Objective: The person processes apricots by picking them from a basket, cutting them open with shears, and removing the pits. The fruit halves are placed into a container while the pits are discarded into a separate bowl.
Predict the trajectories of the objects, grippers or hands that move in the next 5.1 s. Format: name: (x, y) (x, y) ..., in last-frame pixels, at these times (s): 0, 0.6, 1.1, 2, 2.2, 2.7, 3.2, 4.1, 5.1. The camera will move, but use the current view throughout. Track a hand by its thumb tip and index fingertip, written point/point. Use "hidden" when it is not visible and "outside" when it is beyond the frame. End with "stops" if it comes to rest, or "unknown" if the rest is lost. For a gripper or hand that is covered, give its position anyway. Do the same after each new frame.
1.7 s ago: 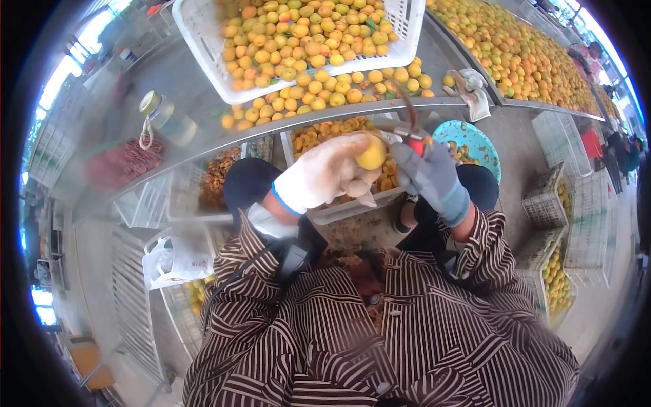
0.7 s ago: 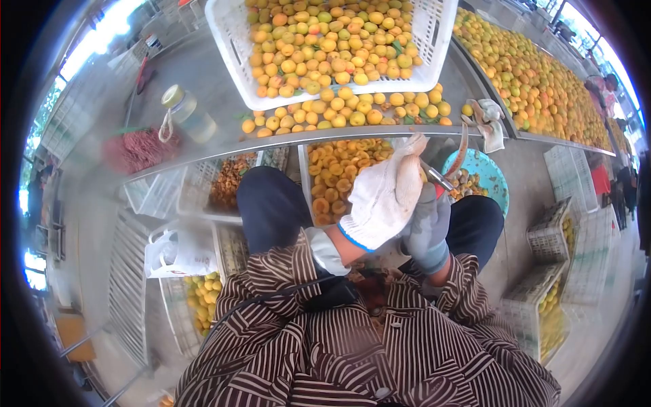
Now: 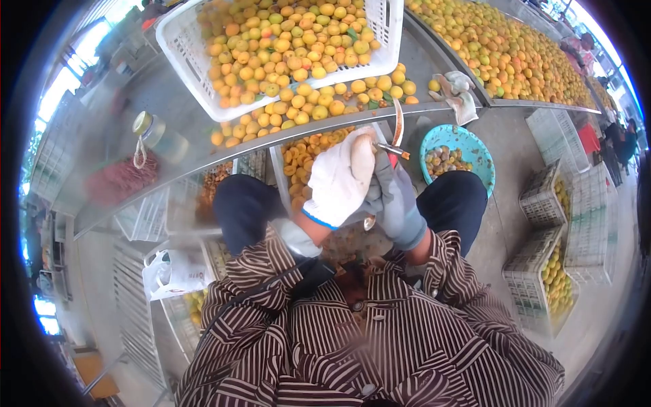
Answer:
curved knife with red handle: (395, 153) (397, 158) (407, 158) (387, 153) (390, 154) (405, 146) (410, 141) (440, 126) (436, 130)
yellow apricot: (374, 150) (375, 151) (381, 152) (369, 152) (370, 148) (378, 147) (354, 160) (361, 142) hidden
left hand: (368, 149)/(368, 133) (368, 163)/(367, 123) (373, 146)/(378, 132) (359, 148)/(360, 130) (359, 140)/(363, 144) (383, 158)/(374, 122) (332, 137)/(367, 137) (358, 143)/(357, 145) (301, 158)/(294, 168)
right hand: (384, 156)/(364, 164) (374, 162)/(371, 139) (390, 156)/(367, 160) (369, 155)/(359, 164) (369, 155)/(367, 136) (392, 149)/(373, 157) (400, 142)/(386, 158) (421, 131)/(412, 138) (428, 131)/(415, 134)

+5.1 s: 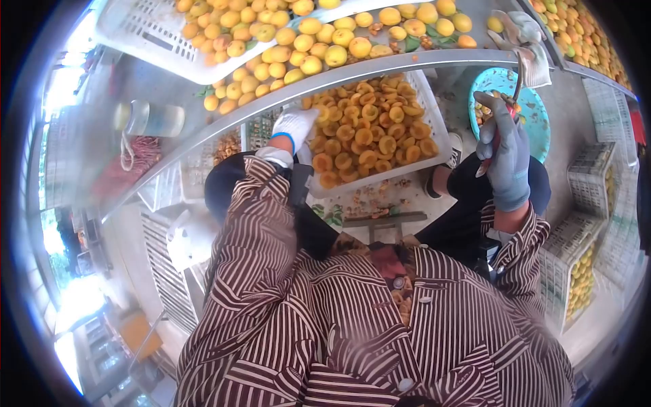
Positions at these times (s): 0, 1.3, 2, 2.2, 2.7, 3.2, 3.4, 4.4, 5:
curved knife with red handle: (514, 104) (488, 104) (519, 116) (517, 154) (503, 153) (462, 174) (412, 214) (519, 173) (519, 198)
yellow apricot: hidden hidden (376, 187) (377, 197) (385, 191) (385, 197) (381, 206) (403, 208) (403, 206)
left hand: (320, 111)/(313, 122) (353, 171)/(339, 161) (358, 166)/(402, 168) (351, 168)/(401, 194) (360, 169)/(393, 174) (371, 165)/(390, 185) (375, 171)/(385, 190) (384, 187)/(412, 170) (381, 169)/(404, 203)
right hand: (504, 104)/(481, 100) (472, 104)/(460, 103) (476, 98)/(424, 86) (482, 121)/(414, 129) (454, 135)/(413, 154) (377, 189)/(370, 171) (360, 221)/(347, 217) (460, 178)/(434, 146) (427, 202)/(450, 154)

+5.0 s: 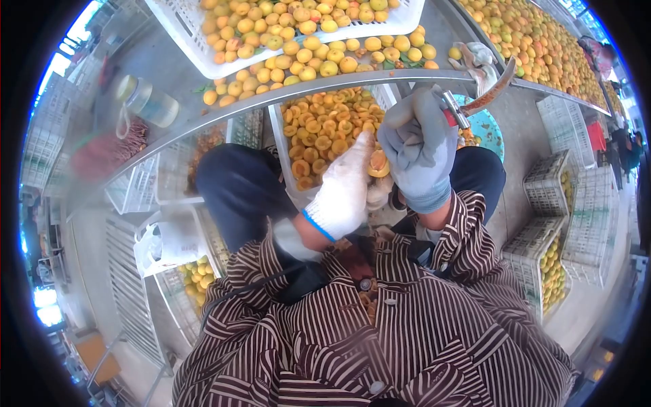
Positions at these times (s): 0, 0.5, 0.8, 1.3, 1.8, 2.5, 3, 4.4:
curved knife with red handle: (455, 113) (452, 111) (424, 116) (381, 135) (403, 142) (385, 137) (422, 47) (454, 33)
yellow apricot: (377, 163) (374, 164) (364, 137) (333, 125) hidden hidden hidden hidden
left hand: (362, 132)/(378, 162) (369, 139)/(381, 161) (351, 120)/(372, 135) (324, 115)/(332, 117) (308, 167)/(305, 167) (209, 133)/(207, 128) (276, 92)/(262, 82) (414, 38)/(414, 33)
right hand: (398, 128)/(408, 88) (422, 107)/(401, 123) (396, 117)/(382, 112) (363, 139)/(366, 123) (380, 142)/(385, 134) (372, 142)/(371, 122) (410, 55)/(408, 59) (442, 33)/(436, 32)

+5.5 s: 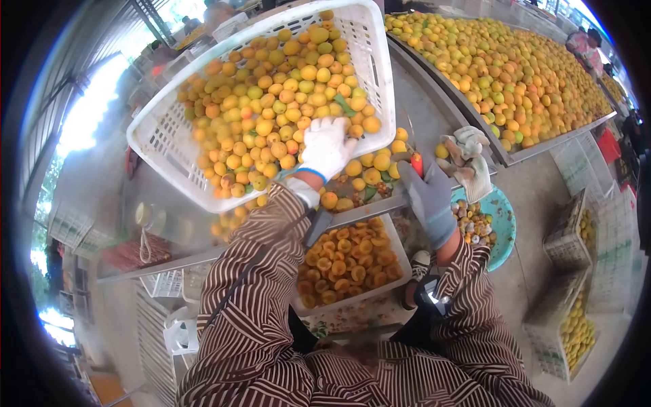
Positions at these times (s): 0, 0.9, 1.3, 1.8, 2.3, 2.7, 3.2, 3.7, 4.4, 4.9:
curved knife with red handle: (416, 158) (401, 169) (347, 248) (314, 293) (329, 305) (342, 313) (340, 361) (364, 327) (357, 325) (356, 322)
yellow apricot: hidden (347, 153) (286, 243) (278, 301) (290, 322) (310, 330) (299, 352) (306, 310) (301, 304) (314, 311)
left hand: (352, 141)/(344, 121) (353, 166)/(337, 135) (282, 258)/(293, 226) (295, 325)/(290, 283) (308, 342)/(294, 304) (322, 347)/(309, 316) (309, 381)/(321, 337) (295, 321)/(311, 288) (311, 320)/(299, 288) (302, 319)/(323, 292)
right hand: (401, 165)/(399, 164) (391, 177)/(386, 179) (332, 261)/(332, 262) (304, 307)/(312, 297) (321, 315)/(328, 301) (330, 330)/(337, 319) (326, 379)/(321, 386) (346, 337)/(349, 336) (342, 337)/(355, 330) (341, 333)/(355, 330)

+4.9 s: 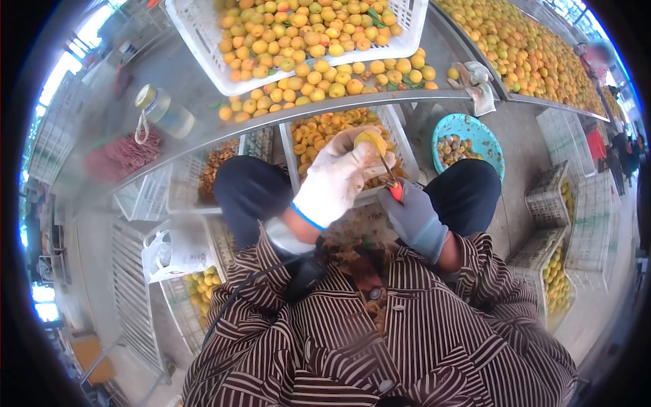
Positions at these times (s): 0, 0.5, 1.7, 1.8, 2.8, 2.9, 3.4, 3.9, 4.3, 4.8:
curved knife with red handle: (394, 184) (388, 182) (387, 180) (388, 179) (403, 163) (409, 163) (441, 138) (416, 149) (433, 150) (442, 134)
yellow apricot: (370, 144) (372, 152) (376, 153) (377, 155) (381, 162) (388, 156) (388, 150) (388, 144) (404, 144) (403, 131)
left hand: (364, 143)/(375, 131) (354, 131)/(384, 142) (358, 136)/(392, 157) (359, 135)/(397, 156) (369, 149)/(377, 150) (374, 140)/(379, 136) (406, 136)/(411, 109) (380, 118)/(390, 116) (398, 125)/(405, 99) (410, 147)/(397, 98)
right hand: (379, 194)/(389, 197) (376, 195)/(380, 197) (371, 189)/(373, 195) (371, 187)/(375, 194) (381, 180)/(372, 146) (384, 173)/(379, 140) (418, 148)/(409, 125) (390, 157)/(388, 122) (407, 160)/(394, 127) (415, 140)/(401, 115)

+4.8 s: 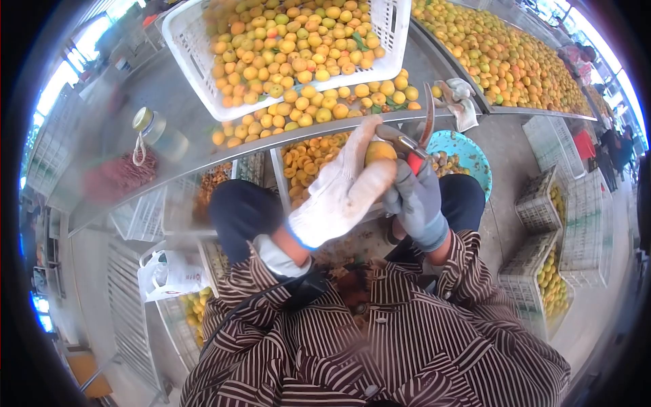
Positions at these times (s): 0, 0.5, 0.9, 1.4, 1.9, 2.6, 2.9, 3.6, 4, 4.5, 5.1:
curved knife with red handle: (418, 155) (415, 169) (405, 188) (408, 192) (432, 188) (508, 188) (465, 168) (400, 200) (398, 203) (390, 212) (383, 211)
yellow apricot: (380, 155) (362, 168) (358, 168) (379, 175) (406, 177) (407, 175) (405, 179) (354, 174) (351, 178) (364, 177) (367, 182)
left hand: (386, 169)/(374, 124) (382, 191)/(364, 155) (368, 180)/(373, 160) (400, 200)/(387, 168) (425, 204)/(409, 171) (425, 198)/(417, 153) (424, 210)/(415, 163) (365, 199)/(363, 154) (360, 199)/(360, 158) (365, 186)/(384, 166) (349, 169)/(385, 174)
right hand: (392, 162)/(380, 139) (388, 177)/(382, 159) (393, 195)/(390, 183) (412, 196)/(418, 185) (434, 188)/(440, 182) (496, 187)/(497, 194) (448, 173)/(444, 182) (386, 215)/(395, 223) (381, 214)/(396, 216) (372, 219)/(376, 230) (364, 220)/(366, 234)

